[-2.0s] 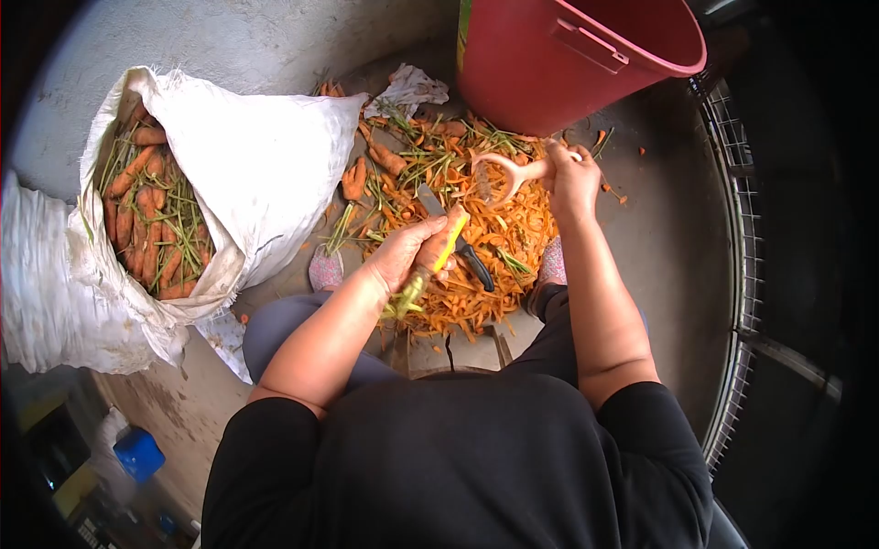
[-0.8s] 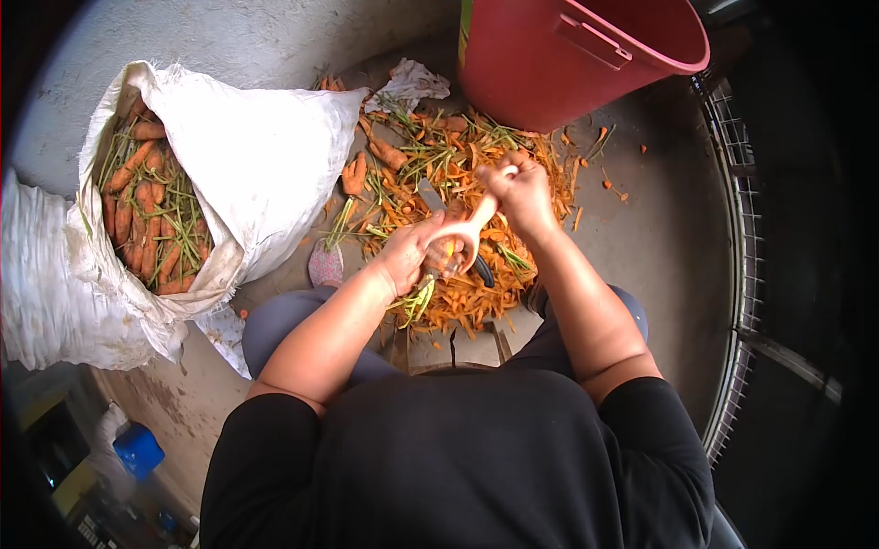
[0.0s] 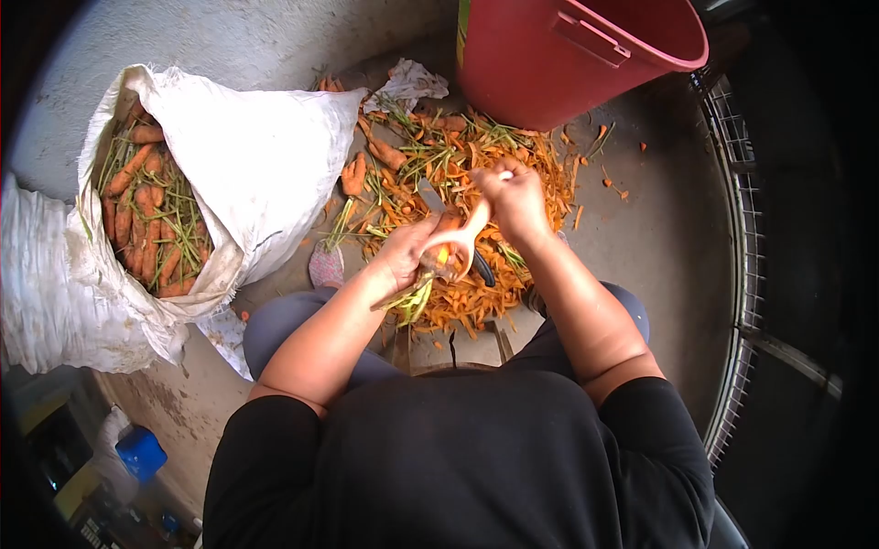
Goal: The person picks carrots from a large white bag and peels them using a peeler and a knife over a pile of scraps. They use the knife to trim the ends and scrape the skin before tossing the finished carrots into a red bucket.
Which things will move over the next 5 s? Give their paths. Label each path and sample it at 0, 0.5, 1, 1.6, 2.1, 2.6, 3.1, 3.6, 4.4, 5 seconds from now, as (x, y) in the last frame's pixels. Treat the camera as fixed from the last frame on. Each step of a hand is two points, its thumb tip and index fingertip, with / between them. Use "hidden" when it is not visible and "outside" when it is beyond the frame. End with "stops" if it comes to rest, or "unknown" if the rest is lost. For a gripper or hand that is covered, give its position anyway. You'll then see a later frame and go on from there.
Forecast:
peach Y-shaped peeler: (468, 232) (476, 223) (490, 204) (482, 212) (469, 242) (462, 238) (470, 229) (454, 244) (482, 205) (507, 184)
left hand: (435, 211)/(457, 225) (437, 211)/(464, 225) (444, 217)/(466, 234) (434, 214)/(458, 224) (443, 213)/(462, 221) (438, 211)/(459, 226) (431, 212)/(447, 222) (435, 212)/(455, 224) (438, 218)/(454, 232) (456, 263)/(459, 240)
right hand: (477, 170)/(488, 178) (488, 163)/(495, 173) (510, 156)/(513, 160) (499, 151)/(505, 162) (471, 172)/(484, 184) (473, 167)/(481, 179) (478, 161)/(488, 176) (465, 176)/(470, 187) (503, 147)/(508, 158) (531, 139)/(538, 147)

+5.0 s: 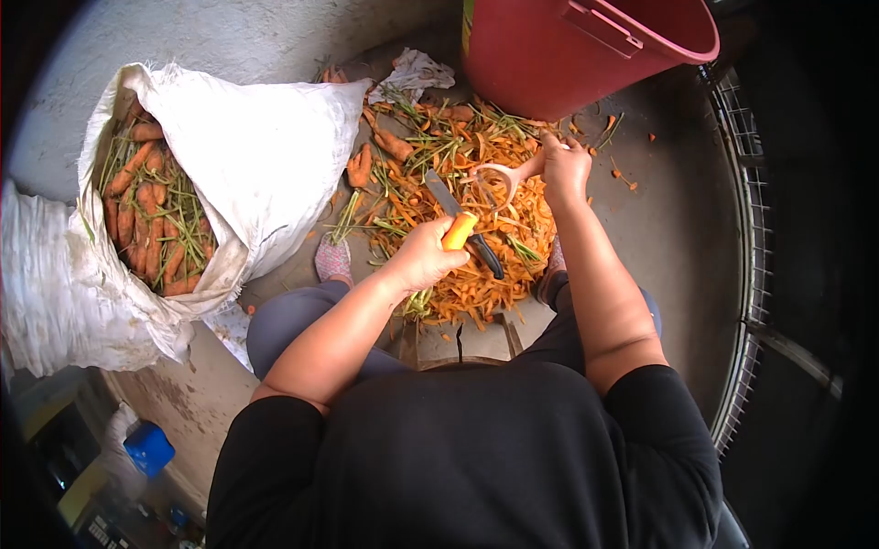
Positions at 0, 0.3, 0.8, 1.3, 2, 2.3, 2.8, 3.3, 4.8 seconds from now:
black-handled knife: (464, 225) (464, 225) (464, 225) (442, 202) (331, 444) (306, 496) (250, 529) (343, 244) (443, 202)
carrot with green stalks: (453, 237) (450, 238) (434, 227) (409, 229) (427, 224) (425, 249) (408, 238) (418, 225) (451, 219)
left hand: (465, 257)/(468, 234) (456, 256)/(451, 229) (450, 234)/(444, 219) (422, 237)/(417, 223) (438, 244)/(423, 229) (442, 271)/(434, 253) (414, 204)/(429, 202) (423, 189)/(438, 192) (464, 241)/(447, 215)
right hand: (541, 130)/(548, 138) (524, 137)/(535, 143) (544, 166)/(546, 182) (475, 251)/(483, 231) (496, 288)/(510, 280) (490, 296)/(497, 293) (496, 255)/(497, 250) (443, 228)/(462, 226) (467, 208)/(470, 211)

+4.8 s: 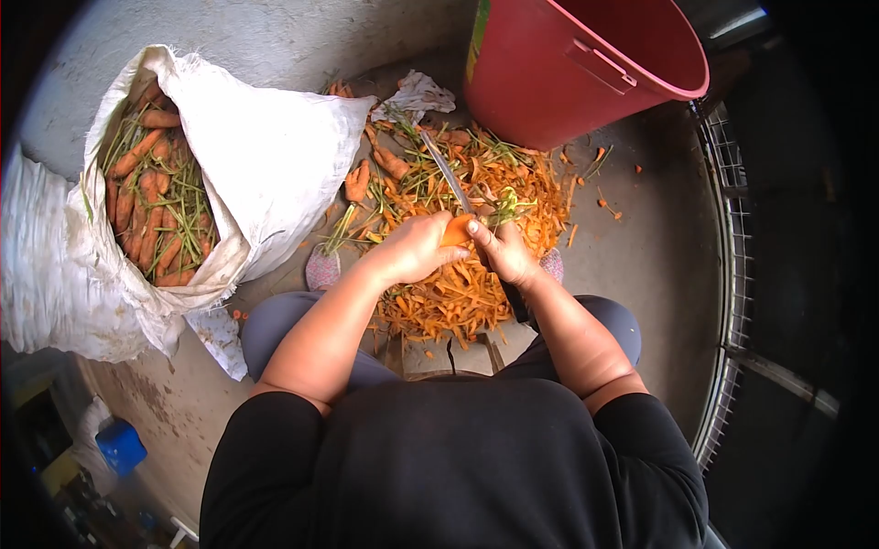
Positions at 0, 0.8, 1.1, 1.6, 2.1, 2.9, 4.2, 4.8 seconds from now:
peach Y-shaped peeler: (494, 202) (494, 202) (494, 202) (494, 202) (494, 202) (494, 202) (528, 199) (535, 164)
black-handled knife: (464, 206) (498, 263) (514, 275) (495, 269) (463, 246) (474, 239) (467, 227) (467, 227)
carrot with green stalks: (452, 232) (447, 221) outside hidden hidden hidden hidden hidden
stubby carrot without stalks: hidden hidden hidden hidden hidden (194, 235) (404, 202) (447, 220)
left hand: (462, 253)/(448, 228) (462, 236)/(441, 220) outside (259, 226)/(237, 220) (206, 243)/(191, 235) (196, 219)/(168, 213) (393, 196)/(417, 199) (439, 202)/(463, 210)
right hand: (468, 222)/(468, 227) (488, 213)/(474, 250) (491, 221)/(482, 248) (482, 223)/(478, 247) (461, 230)/(467, 247) (472, 257)/(491, 244) (563, 168)/(567, 172) (564, 135)/(571, 144)

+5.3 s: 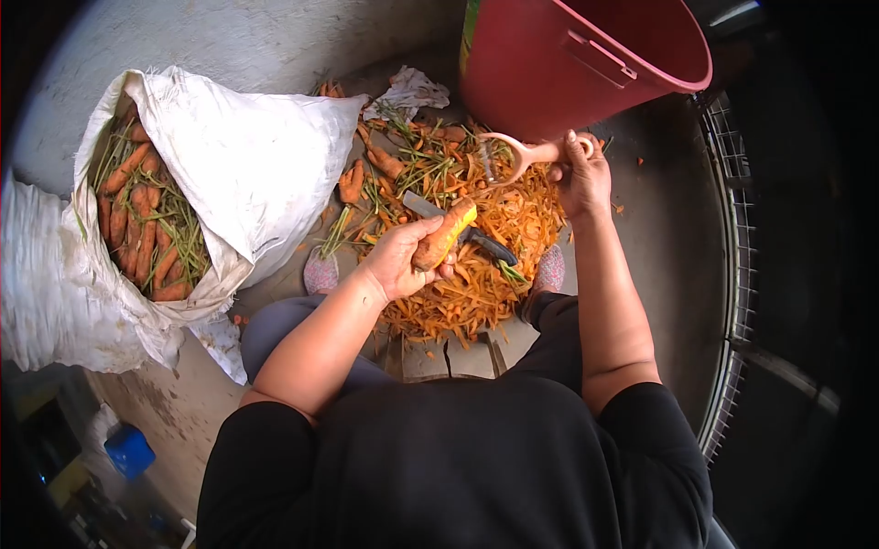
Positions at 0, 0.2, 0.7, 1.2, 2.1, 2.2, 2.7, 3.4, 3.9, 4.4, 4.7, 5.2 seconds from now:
peach Y-shaped peeler: (527, 155) (512, 197) (527, 179) (513, 193) (517, 191) (472, 237) (472, 241) (526, 184) (515, 196) (495, 220) (527, 185) (516, 193)
stubby carrot without stalks: (445, 235) (439, 235) (455, 243) (453, 245) (450, 249) (447, 258) (447, 259) (452, 259) (447, 259) (447, 261) (454, 266) (448, 262)
left hand: (435, 218)/(462, 223) (430, 215)/(456, 219) (448, 226)/(471, 229) (447, 226)/(474, 227) (447, 225)/(469, 232) (442, 222)/(464, 229) (450, 227)/(469, 232) (451, 228)/(475, 242) (450, 228)/(467, 235) (449, 229)/(467, 241) (454, 230)/(472, 249) (453, 230)/(469, 242)
right hand: (566, 134)/(566, 137) (535, 142)/(536, 146) (553, 139)/(562, 146) (536, 147)/(547, 152) (540, 144)/(550, 152) (483, 180)/(495, 182) (479, 181)/(493, 186) (554, 142)/(562, 150) (535, 145)/(545, 157) (511, 155)/(523, 166) (552, 140)/(559, 152) (540, 144)/(549, 157)

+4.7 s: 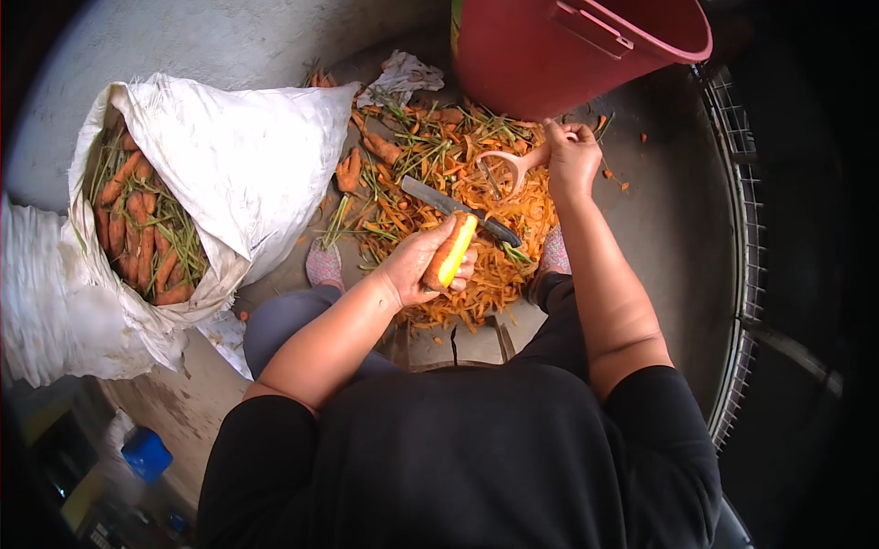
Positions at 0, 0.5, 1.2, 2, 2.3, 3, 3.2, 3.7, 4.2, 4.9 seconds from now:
peach Y-shaped peeler: (523, 163) (513, 172) (478, 214) (471, 228) (487, 201) (512, 172) (484, 201) (463, 165) stops
black-handled knife: (461, 211) (461, 211) (461, 211) (461, 211) (461, 211) (461, 211) (461, 211) (439, 204) (424, 220) (451, 247)
stubby carrot without stalks: (450, 251) (444, 248) (442, 254) (442, 259) (445, 246) (444, 245) (438, 248) (389, 247) (397, 220) (403, 209)
left hand: (448, 214)/(469, 233) (447, 215)/(465, 226) (441, 213)/(464, 225) (449, 218)/(465, 227) (442, 218)/(462, 226) (442, 216)/(460, 223) (436, 220)/(452, 223) (401, 240)/(401, 232) (405, 238)/(389, 230) (422, 234)/(415, 201)
right hand: (548, 115)/(555, 128) (534, 119)/(546, 133) (484, 152)/(498, 159) (472, 163)/(485, 168) (498, 135)/(510, 146) (525, 122)/(535, 133) (488, 144)/(502, 155) (480, 235)/(492, 217) (463, 248)/(476, 235) (486, 263)/(482, 244)

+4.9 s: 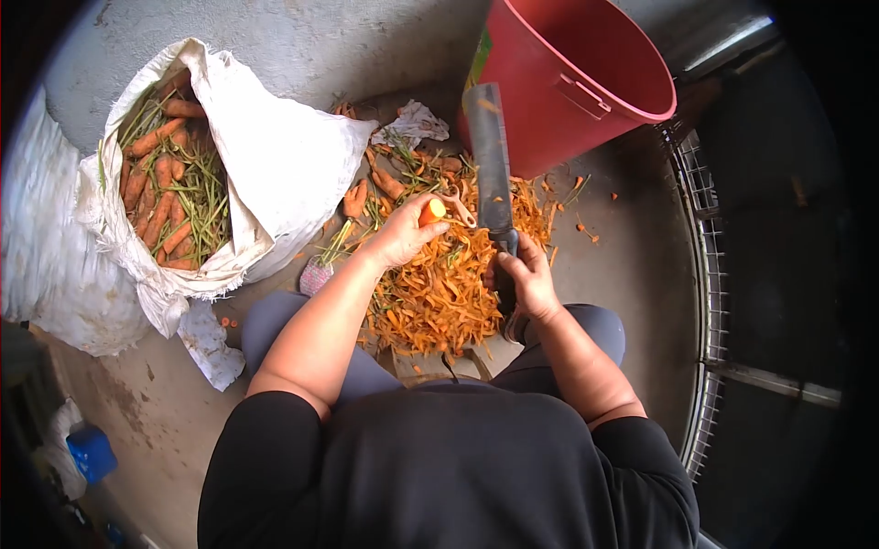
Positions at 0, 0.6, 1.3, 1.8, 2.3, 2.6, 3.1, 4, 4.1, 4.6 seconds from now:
black-handled knife: (497, 206) (446, 188) (475, 190) (463, 187) (446, 197) (486, 258) (490, 247) (448, 219) (447, 217) (447, 243)
stubby carrot without stalks: (430, 213) (432, 224) (449, 208) (455, 225) (437, 233) (422, 236) (569, 17) hidden hidden hidden
left hand: (450, 227)/(443, 204) (443, 196)/(454, 197) (445, 175)/(463, 198) (462, 231)/(454, 222) (448, 232)/(444, 229) (432, 254)/(419, 252) (339, 78)/(282, 48) (236, 109)/(207, 110) (223, 97)/(201, 112) (211, 104)/(208, 110)
right hand: (500, 248)/(495, 239) (444, 230)/(472, 223) (467, 200)/(464, 211) (449, 236)/(473, 217) (443, 226)/(462, 232) (473, 217)/(472, 249) (473, 215)/(475, 246) (450, 225)/(456, 249) (449, 227)/(455, 250) (454, 255)/(470, 243)

